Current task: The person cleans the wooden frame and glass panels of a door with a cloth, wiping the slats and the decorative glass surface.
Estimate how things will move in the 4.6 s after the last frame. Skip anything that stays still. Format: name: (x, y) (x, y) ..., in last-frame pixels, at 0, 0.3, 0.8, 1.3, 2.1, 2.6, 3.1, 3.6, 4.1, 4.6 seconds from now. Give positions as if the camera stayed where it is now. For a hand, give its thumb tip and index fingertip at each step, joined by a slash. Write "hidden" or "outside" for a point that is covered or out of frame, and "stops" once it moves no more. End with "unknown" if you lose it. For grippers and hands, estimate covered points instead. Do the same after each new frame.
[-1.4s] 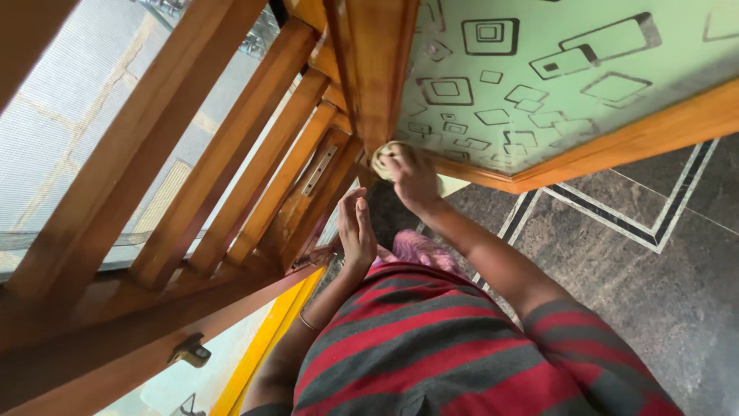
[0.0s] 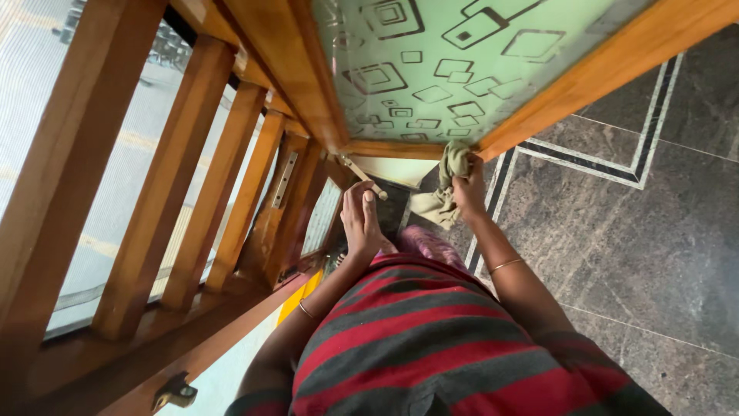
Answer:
pale green cleaning cloth: (447, 185) (453, 187) (434, 176) (348, 196) (344, 188) (364, 203) (364, 233) (352, 177) (444, 180) (516, 175)
metal window stay arm: (364, 176) (364, 176) (364, 176) (364, 176) (316, 192) (342, 192) (338, 191) (335, 199) (340, 188) (336, 192)
left hand: (368, 195)/(369, 184) (359, 198)/(361, 187) (347, 203)/(349, 191) (315, 217)/(317, 209) (323, 206)/(304, 185) (348, 214)/(344, 213) (342, 204)/(319, 202) (342, 204)/(344, 213) (343, 206)/(347, 217) (335, 206)/(326, 205)
right hand: (455, 175)/(463, 154) (457, 188)/(460, 168) (432, 172)/(453, 155) (342, 192)/(346, 188) (349, 179)/(351, 165) (369, 187)/(362, 190) (352, 199)/(347, 205) (361, 197)/(350, 187) (446, 187)/(443, 180) (537, 161)/(541, 138)

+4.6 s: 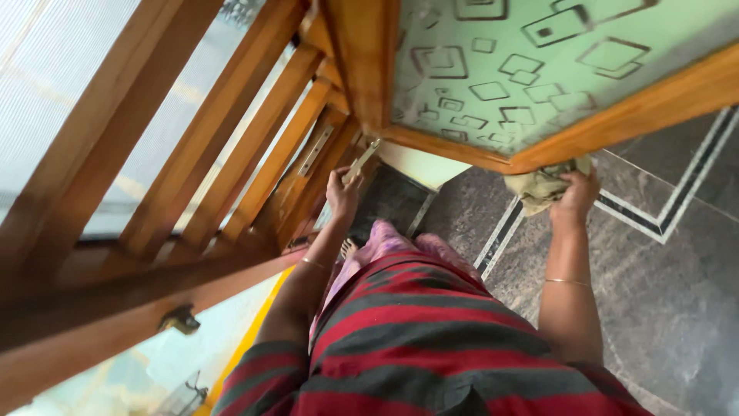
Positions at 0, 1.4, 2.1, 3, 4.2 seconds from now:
pale green cleaning cloth: (543, 185) (444, 287) (346, 298) outside (256, 343)
wood-framed shutter with patterned glass: (520, 67) (483, 126) (288, 149) (89, 100) (223, 225)
metal window stay arm: (363, 161) (370, 210) hidden hidden hidden
left hand: (358, 174)/(349, 172) (380, 230)/(370, 207) (261, 370)/(225, 345) (198, 405)/(127, 404) outside/(187, 398)
right hand: (567, 175)/(577, 154) (441, 285)/(452, 257) (347, 300)/(339, 270) outside (260, 352)/(246, 350)

